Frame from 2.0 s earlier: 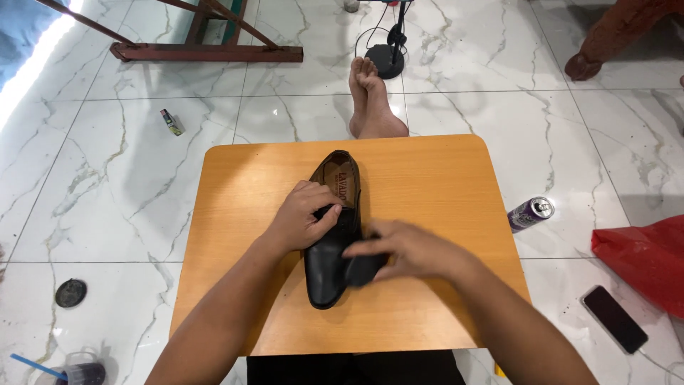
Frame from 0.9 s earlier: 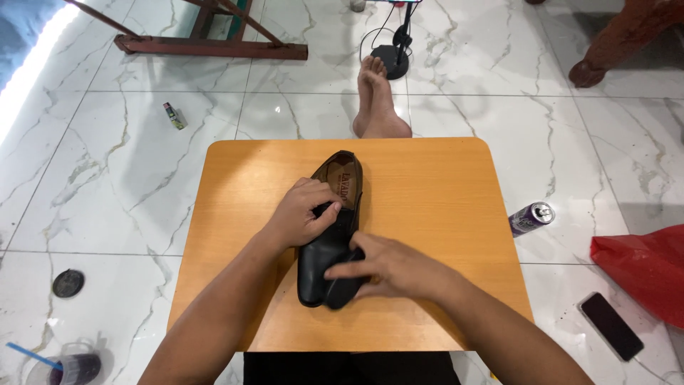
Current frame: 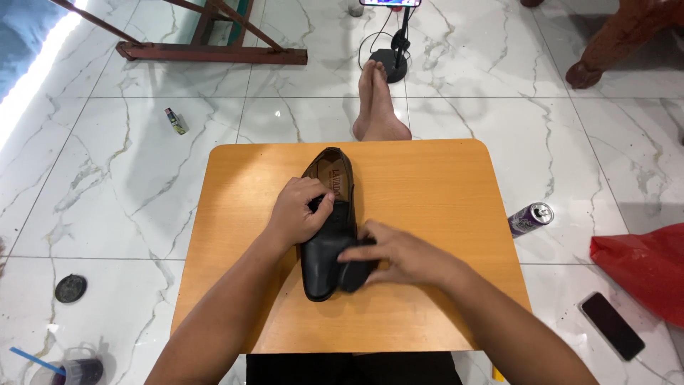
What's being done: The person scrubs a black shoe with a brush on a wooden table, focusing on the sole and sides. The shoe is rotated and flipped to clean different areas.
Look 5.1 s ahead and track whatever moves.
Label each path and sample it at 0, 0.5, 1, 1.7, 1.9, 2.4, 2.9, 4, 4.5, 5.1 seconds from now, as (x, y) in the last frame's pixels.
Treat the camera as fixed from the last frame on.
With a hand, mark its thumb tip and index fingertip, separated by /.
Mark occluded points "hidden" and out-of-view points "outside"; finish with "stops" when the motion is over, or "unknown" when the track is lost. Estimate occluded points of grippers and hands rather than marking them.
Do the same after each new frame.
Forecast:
black leather shoe: (328, 225) (326, 219) (323, 215) (323, 207) (320, 200) (319, 195) (318, 200) (338, 199) stops
black shoe brush: (358, 266) (344, 283) (336, 290) (347, 277) (359, 257) (382, 216) (358, 254) (373, 219) (369, 223) (377, 203)
left hand: (333, 192)/(333, 201) (325, 181)/(321, 196) (320, 177)/(318, 188) (320, 179)/(313, 186) (319, 177)/(310, 182) (315, 177)/(302, 191) (313, 176)/(301, 195) (352, 222)/(331, 204) stops
right hand: (364, 287)/(341, 257) (354, 302)/(330, 277) (346, 305)/(321, 286) (353, 290)/(326, 265) (364, 274)/(343, 248) (393, 228)/(374, 202) (367, 265)/(347, 248) (366, 236)/(352, 210) (365, 239)/(357, 214) (379, 215)/(383, 176)

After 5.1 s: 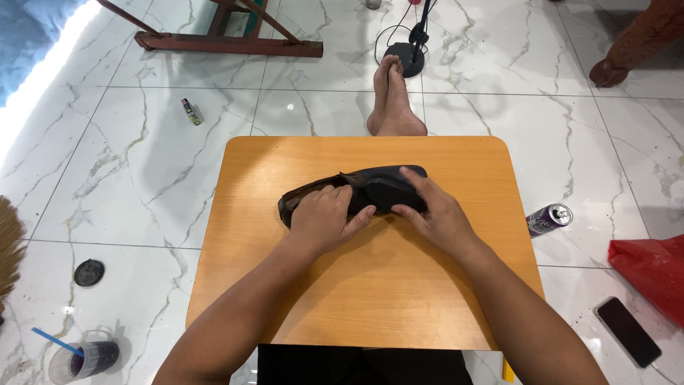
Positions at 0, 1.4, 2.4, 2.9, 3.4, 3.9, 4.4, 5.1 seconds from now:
black shoe brush: (394, 196) (406, 196) (426, 176) (394, 189) (396, 192) (394, 197) (403, 187) (404, 179)
left hand: (369, 212)/(344, 199) (365, 212)/(342, 199) (365, 234)/(330, 167) (358, 215)/(328, 184) (364, 220)/(336, 185) stops
right hand: (395, 209)/(401, 168) (400, 215)/(407, 176) (423, 190)/(437, 157) (396, 210)/(393, 171) (388, 205)/(390, 176) (381, 212)/(383, 183) (396, 195)/(393, 174) (394, 187)/(400, 171)

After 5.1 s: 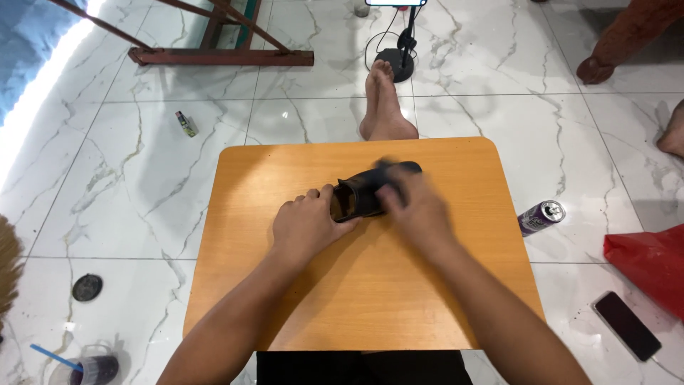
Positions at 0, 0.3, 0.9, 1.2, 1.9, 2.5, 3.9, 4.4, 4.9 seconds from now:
black shoe brush: (392, 183) (404, 176) (422, 166) (376, 206) (408, 169) (376, 202) (380, 193) (382, 196) (391, 193)
left hand: (358, 225)/(326, 192) (358, 224)/(326, 191) (358, 224)/(327, 192) (359, 225)/(327, 189) (357, 223)/(324, 188) (360, 219)/(330, 185) (356, 210)/(334, 183) (350, 210)/(334, 179) (356, 210)/(338, 175)
right hand: (382, 191)/(388, 175) (397, 185)/(401, 166) (413, 172)/(421, 156) (371, 224)/(367, 194) (403, 177)/(412, 164) (370, 216)/(371, 190) (378, 207)/(380, 183) (376, 209)/(377, 182) (390, 210)/(391, 183)

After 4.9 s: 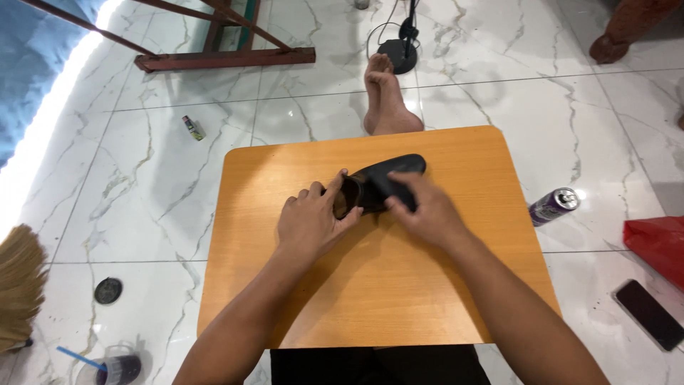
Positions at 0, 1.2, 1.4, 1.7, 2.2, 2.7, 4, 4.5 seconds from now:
black shoe brush: (394, 190) (393, 188) (416, 168) (407, 174) (427, 161) (409, 171) (372, 199) (398, 184)
right hand: (393, 207)/(393, 180) (389, 196)/(389, 177) (413, 170)/(419, 157) (405, 178)/(405, 163) (425, 166)/(432, 152) (403, 180)/(411, 160) (367, 212)/(366, 183) (395, 195)/(393, 171)

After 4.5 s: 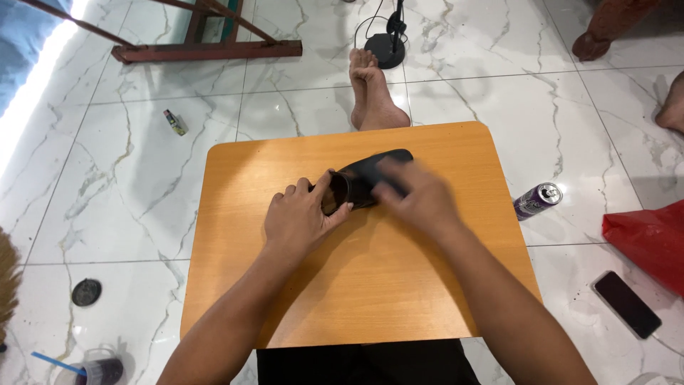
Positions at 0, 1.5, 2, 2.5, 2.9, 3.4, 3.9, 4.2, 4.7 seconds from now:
black shoe brush: (386, 179) (400, 163) (408, 155) (376, 180) (387, 169) (378, 186) (391, 178) (384, 187) (383, 186)
right hand: (383, 190)/(381, 165) (392, 172)/(395, 152) (399, 163)/(408, 143) (367, 193)/(365, 169) (379, 182)/(376, 160) (375, 207)/(366, 176) (388, 195)/(380, 166) (379, 203)/(370, 179) (378, 201)/(370, 177)

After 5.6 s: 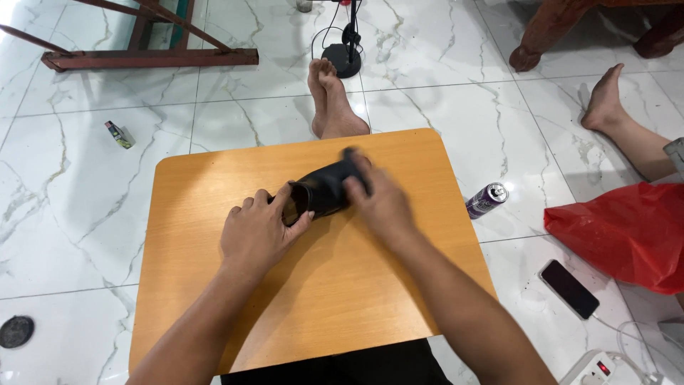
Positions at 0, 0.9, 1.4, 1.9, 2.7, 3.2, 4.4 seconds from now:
black shoe brush: (357, 172) (344, 180) (335, 194) (350, 185) (356, 182) (362, 174) (352, 180)
right hand: (350, 184)/(354, 155) (339, 195)/(334, 166) (330, 210)/(323, 181) (345, 197)/(339, 168) (349, 199)/(344, 166) (357, 195)/(354, 162) (350, 199)/(341, 169)

